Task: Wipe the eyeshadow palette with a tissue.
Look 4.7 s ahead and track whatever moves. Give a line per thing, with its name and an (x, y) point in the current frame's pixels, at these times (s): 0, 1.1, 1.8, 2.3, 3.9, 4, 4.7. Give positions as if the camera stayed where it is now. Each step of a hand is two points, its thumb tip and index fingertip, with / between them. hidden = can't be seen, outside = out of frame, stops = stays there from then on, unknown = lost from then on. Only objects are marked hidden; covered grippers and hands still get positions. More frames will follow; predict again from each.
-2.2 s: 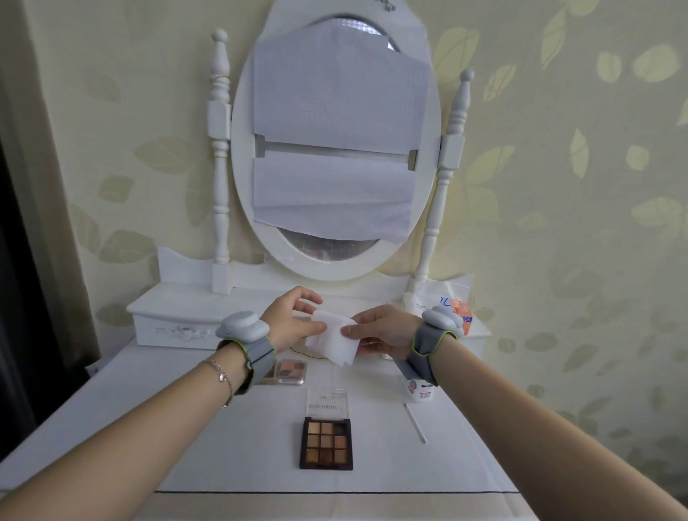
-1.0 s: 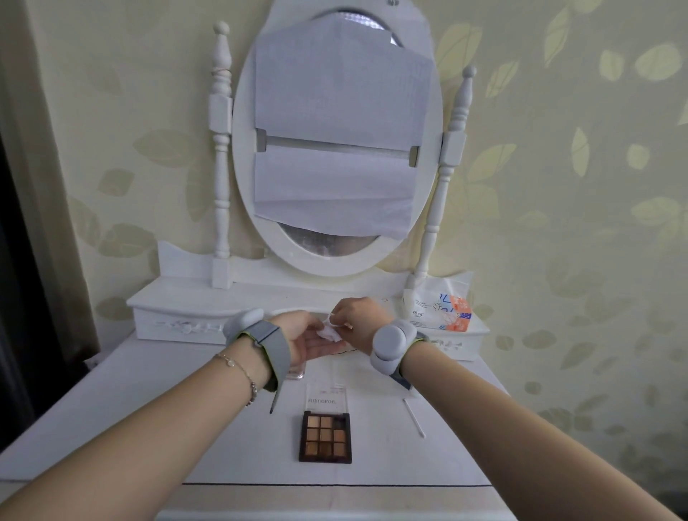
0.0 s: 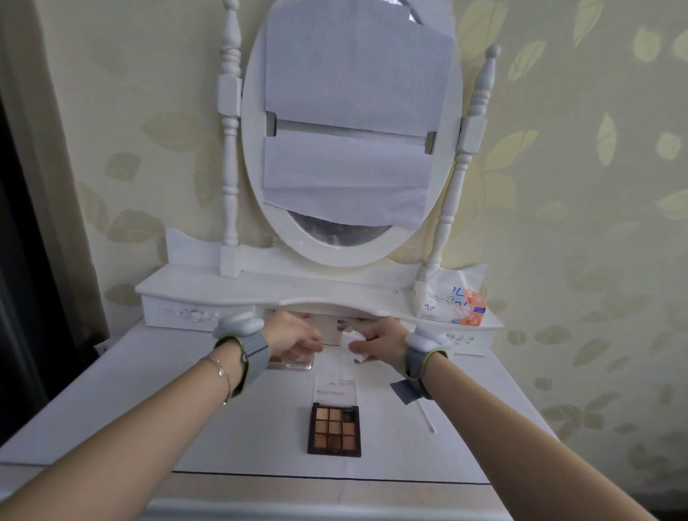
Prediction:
white tissue: (353, 342) (322, 378) (333, 383) (339, 385) (350, 380) stops
left hand: (319, 333)/(320, 340) (319, 388)/(322, 368) stops
right hand: (352, 348)/(349, 353) (322, 372)/(341, 390) (346, 376)/(348, 382) (349, 380)/(342, 378) (357, 372)/(352, 369) (360, 373)/(353, 370) (360, 376)/(358, 373)

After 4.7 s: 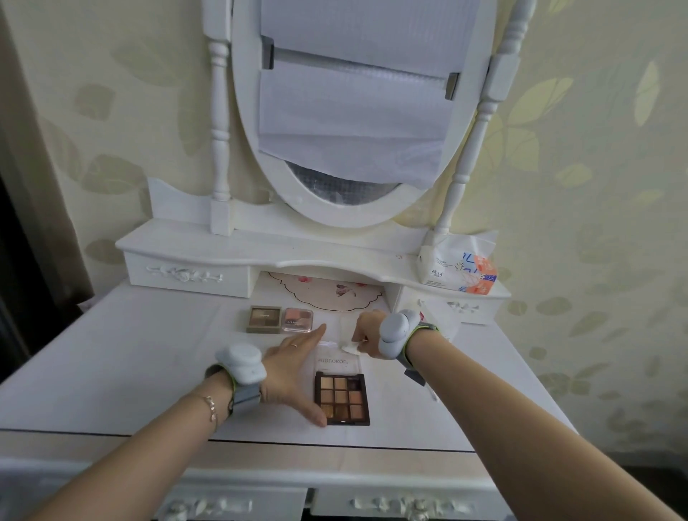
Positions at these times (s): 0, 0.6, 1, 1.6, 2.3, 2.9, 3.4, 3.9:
white tissue: (350, 348) (353, 359) (354, 365) (332, 347) (327, 355) (351, 366) (348, 346) (352, 365)
left hand: (329, 431)/(325, 323) (334, 424)/(327, 372) (331, 421)/(328, 370) (329, 425)/(326, 369) (325, 422)/(320, 373) stops
right hand: (360, 342)/(358, 339) (360, 353)/(361, 359) (363, 362)/(358, 361) (338, 344)/(332, 341) (332, 354)/(327, 350) (360, 363)/(351, 359) (356, 338)/(346, 334) (360, 362)/(351, 359)

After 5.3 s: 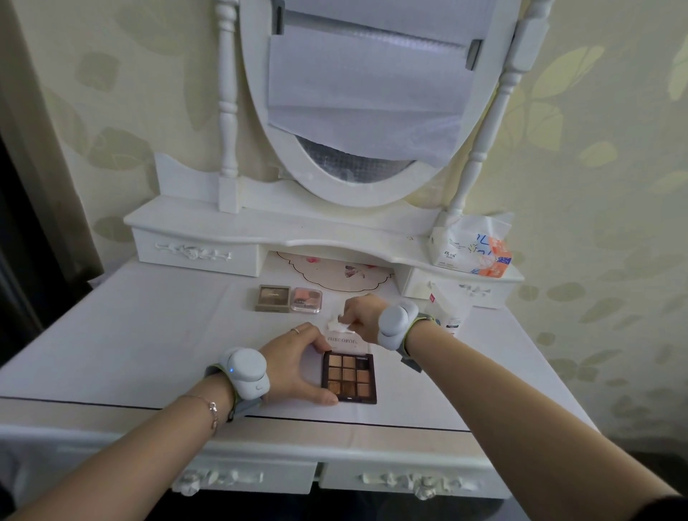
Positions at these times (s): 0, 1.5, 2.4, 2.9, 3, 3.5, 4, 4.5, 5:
white tissue: (338, 325) (349, 327) (362, 307) (368, 295) (368, 297) (372, 310) (379, 349) (380, 376) (387, 395)
right hand: (354, 323)/(341, 326) (362, 322)/(349, 323) (368, 314)/(358, 312) (375, 307)/(367, 300) (375, 309)/(367, 301) (380, 321)/(371, 312) (386, 353)/(379, 350) (381, 376)/(379, 379) (395, 400)/(388, 399)

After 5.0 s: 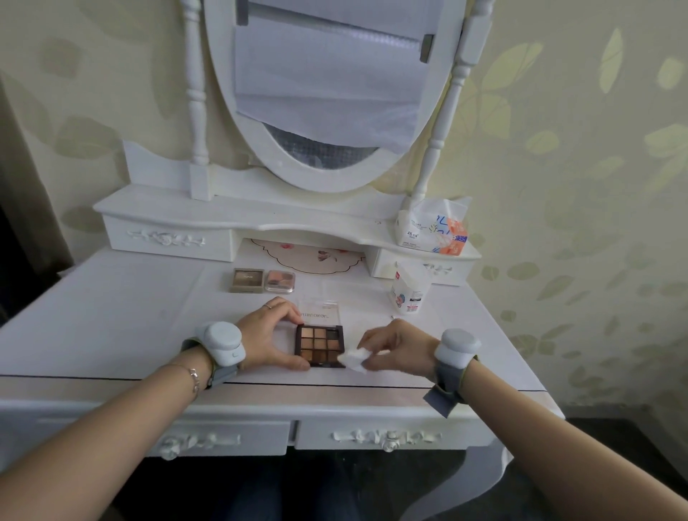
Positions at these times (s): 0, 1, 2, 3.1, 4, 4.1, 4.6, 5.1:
white tissue: (354, 359) (296, 342) (308, 356) (343, 363) (338, 287) (333, 287) (330, 284) (334, 265)
right hand: (361, 363)/(355, 363) (307, 335)/(292, 336) (320, 355)/(309, 355) (356, 356)/(342, 358) (334, 286)/(341, 302) (329, 289)/(334, 301) (330, 287)/(322, 293) (339, 277)/(329, 267)

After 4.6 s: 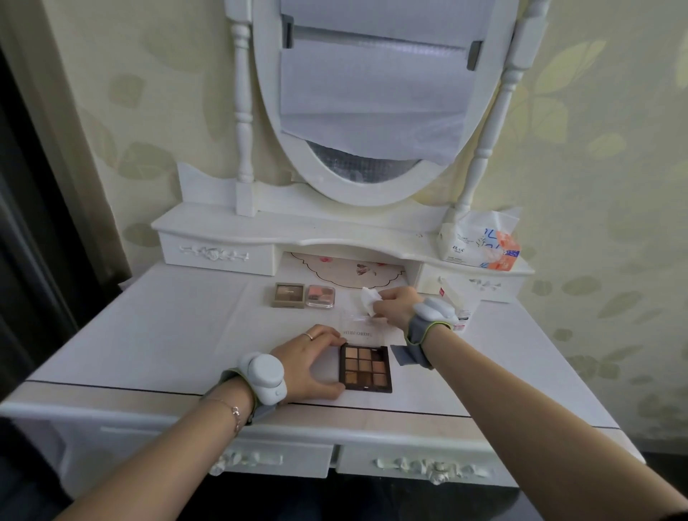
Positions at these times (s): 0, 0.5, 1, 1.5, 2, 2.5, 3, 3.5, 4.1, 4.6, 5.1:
white tissue: (371, 301) (376, 282) (375, 320) (373, 330) (380, 323) (356, 335) (352, 340) (377, 340) (345, 354) (351, 344) (368, 337)
left hand: (344, 386)/(347, 340) (343, 380)/(339, 335) (350, 386)/(344, 325) (371, 375)/(357, 332) (362, 387)/(348, 317) (360, 393)/(341, 311) (357, 382)/(340, 307) (359, 380)/(338, 308) (357, 383)/(340, 311) (354, 378)/(343, 314) (352, 377)/(342, 315)
right hand: (371, 304)/(363, 310) (381, 295)/(371, 284) (381, 337)/(374, 334) (381, 345)/(369, 339) (383, 338)/(378, 328) (355, 332)/(362, 350) (360, 341)/(349, 343) (382, 341)/(379, 347) (351, 353)/(344, 355) (360, 340)/(349, 343) (378, 337)/(368, 335)

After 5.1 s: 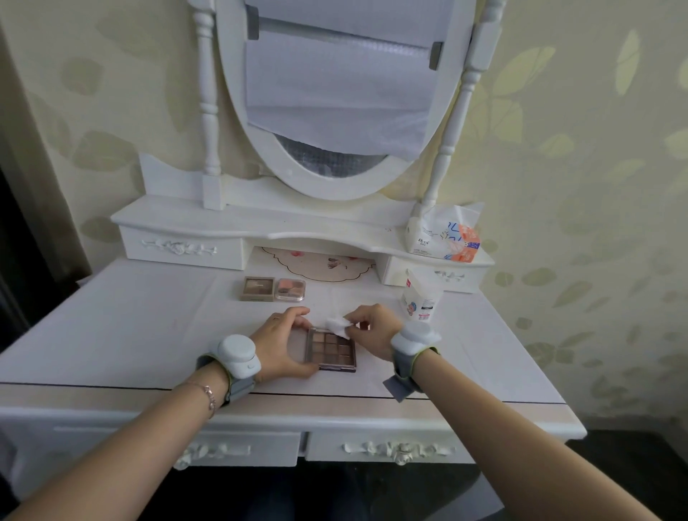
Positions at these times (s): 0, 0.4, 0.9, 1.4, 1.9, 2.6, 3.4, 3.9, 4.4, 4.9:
white tissue: (338, 327) (338, 350) (349, 339) (349, 363) (385, 314) (392, 297) (422, 338) (414, 328) stops
nine-shade eyeshadow palette with clear lid: (332, 349) (333, 348) (332, 348) (331, 347) (337, 344) (334, 294) stops
left hand: (320, 365)/(312, 305) (321, 366)/(312, 306) (321, 365)/(312, 306) (320, 364)/(312, 306) (336, 361)/(339, 312) (339, 305)/(329, 270) (333, 327)/(333, 277) (318, 335)/(316, 281) (305, 326)/(301, 277) (290, 321)/(293, 280)
right hand: (347, 326)/(337, 324) (348, 348)/(336, 348) (355, 337)/(346, 339) (360, 362)/(347, 361) (397, 322)/(388, 321) (397, 308)/(395, 306) (436, 333)/(443, 338) (436, 315)/(441, 338) (418, 313)/(432, 327) (418, 339)/(419, 333)

